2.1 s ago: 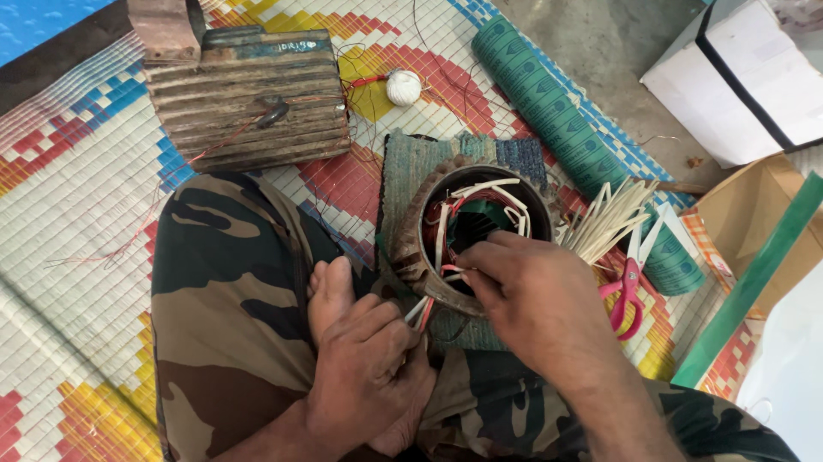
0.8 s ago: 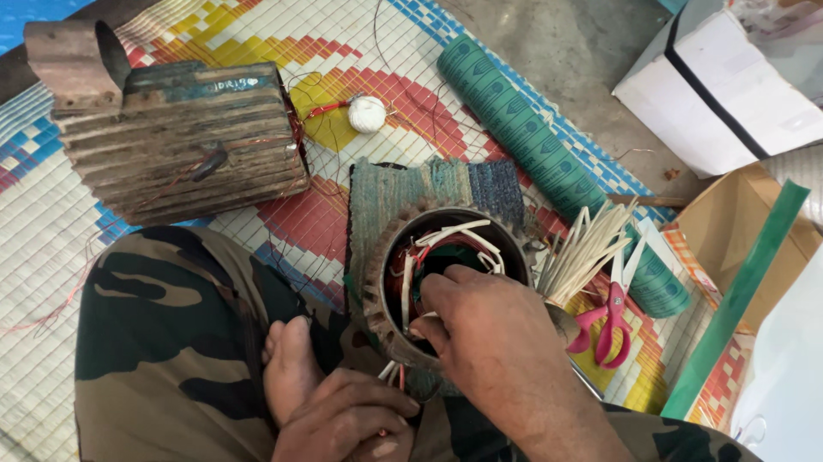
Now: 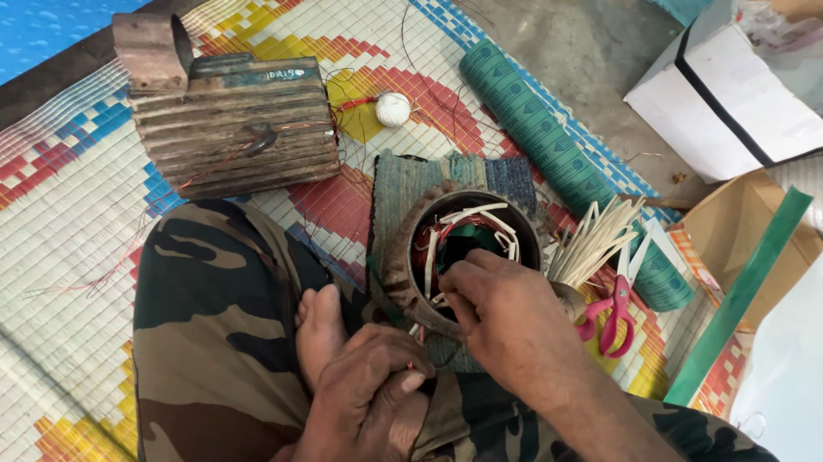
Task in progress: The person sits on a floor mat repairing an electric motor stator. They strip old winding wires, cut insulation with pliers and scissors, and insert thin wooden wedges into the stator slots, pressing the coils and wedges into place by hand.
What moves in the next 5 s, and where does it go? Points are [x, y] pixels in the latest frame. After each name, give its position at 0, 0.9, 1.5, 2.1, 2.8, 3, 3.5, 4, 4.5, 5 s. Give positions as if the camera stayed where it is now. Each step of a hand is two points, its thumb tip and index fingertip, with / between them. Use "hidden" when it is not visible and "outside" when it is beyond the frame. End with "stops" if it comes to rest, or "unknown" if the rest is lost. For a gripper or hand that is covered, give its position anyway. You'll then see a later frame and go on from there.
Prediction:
bunch of colored sleeved lead wires: [417, 336] [418, 337] [416, 342] [413, 343] [412, 351] [412, 349] [398, 360] [411, 336] [419, 325] [411, 333]
left hand: [419, 377]/[418, 373] [414, 371]/[414, 379] [432, 399]/[426, 395] [402, 378]/[395, 354] [397, 392]/[409, 394] [395, 380]/[387, 344] [349, 336]/[366, 330] [419, 343]/[406, 332] [420, 339]/[413, 339] [410, 349]/[399, 352]
right hand: [452, 300]/[453, 293] [450, 298]/[457, 287] [440, 300]/[454, 268] [450, 300]/[447, 296] [442, 308]/[448, 294] [442, 308]/[449, 292] [449, 301]/[452, 292] [449, 298]/[455, 285] [454, 306]/[454, 288] [451, 307]/[442, 298]

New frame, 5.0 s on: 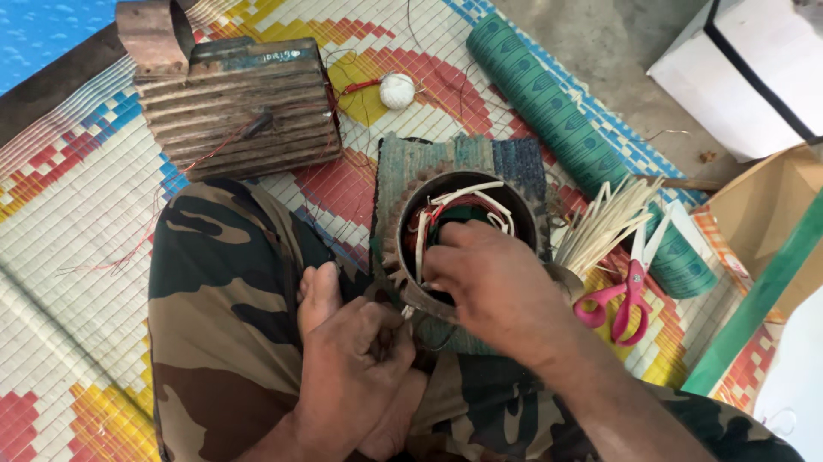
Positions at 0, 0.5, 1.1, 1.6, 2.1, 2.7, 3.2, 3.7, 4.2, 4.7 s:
bunch of colored sleeved lead wires: [406, 313] [409, 311] [405, 321] [406, 320] [405, 321] [407, 320] [404, 320] [395, 359] [382, 418] [382, 418]
left hand: [406, 328]/[394, 331] [413, 320]/[403, 316] [411, 323]/[405, 312] [410, 320]/[398, 324] [410, 339]/[401, 333] [415, 318]/[409, 316] [410, 328]/[399, 321] [438, 302]/[432, 281] [464, 292]/[453, 283] [461, 290]/[462, 262]
right hand: [448, 288]/[438, 279] [482, 287]/[472, 264] [451, 290]/[451, 279] [449, 282]/[453, 275] [448, 285]/[448, 271] [473, 286]/[469, 269] [480, 296]/[474, 279] [543, 271]/[546, 256] [494, 287]/[498, 261] [508, 297]/[495, 274]

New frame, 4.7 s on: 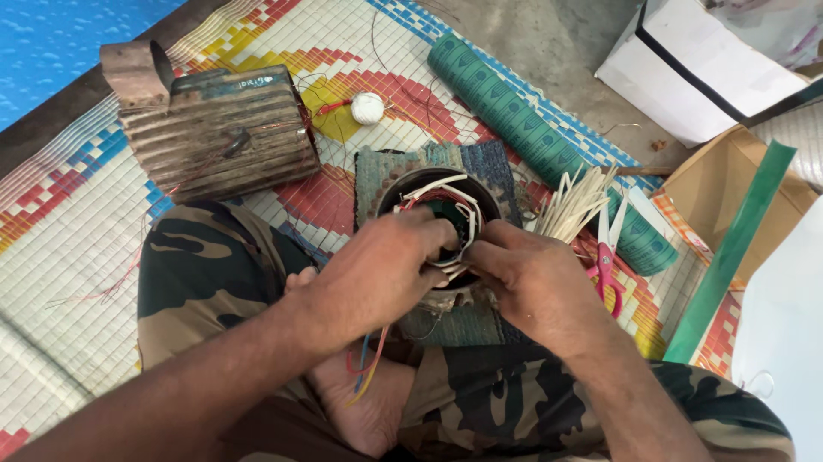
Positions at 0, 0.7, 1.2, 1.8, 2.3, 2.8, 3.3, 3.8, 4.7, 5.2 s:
bunch of colored sleeved lead wires: [368, 357] [368, 357] [368, 357] [368, 357] [368, 357] [368, 357] [368, 357] [388, 322] [389, 342] [376, 345]
left hand: [441, 281]/[440, 256] [419, 257]/[434, 245] [428, 289]/[449, 256] [420, 288]/[440, 277] [438, 286]/[438, 274] [432, 298]/[435, 289] [391, 220]/[394, 206] [407, 328]/[402, 316] [371, 412]/[362, 400] [408, 226]/[341, 167]
right hand: [486, 284]/[471, 263] [466, 278]/[480, 266] [470, 272]/[471, 259] [490, 266]/[469, 249] [495, 285]/[475, 268] [486, 280]/[481, 269] [471, 279]/[448, 248] [437, 280]/[431, 257] [434, 276]/[435, 252] [484, 201]/[492, 174]

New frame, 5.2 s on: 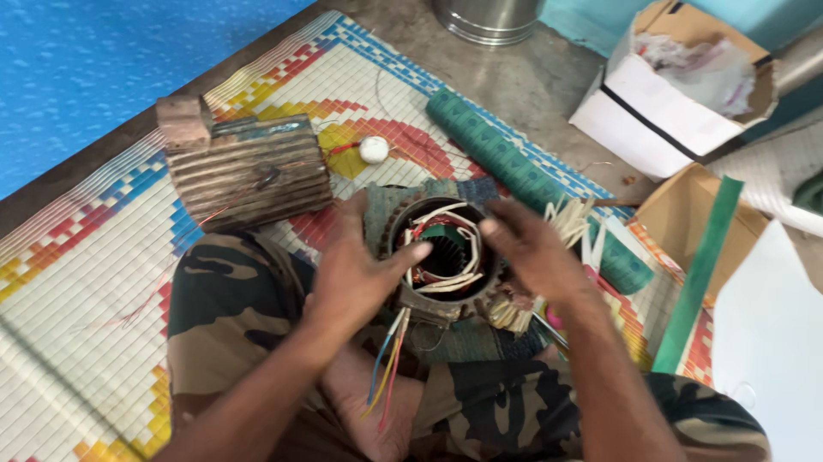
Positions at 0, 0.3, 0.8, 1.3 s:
round metal motor stator: [441, 257] [437, 263] [426, 262] [420, 264]
bunch of colored sleeved lead wires: [388, 359] [381, 365] [317, 291] hidden
left hand: [417, 248]/[356, 197] [412, 260]/[397, 207] [422, 249]/[445, 188] [424, 252]/[419, 181]
right hand: [482, 225]/[488, 203] [460, 253]/[485, 216] [475, 272]/[499, 269] [535, 313]/[532, 319]

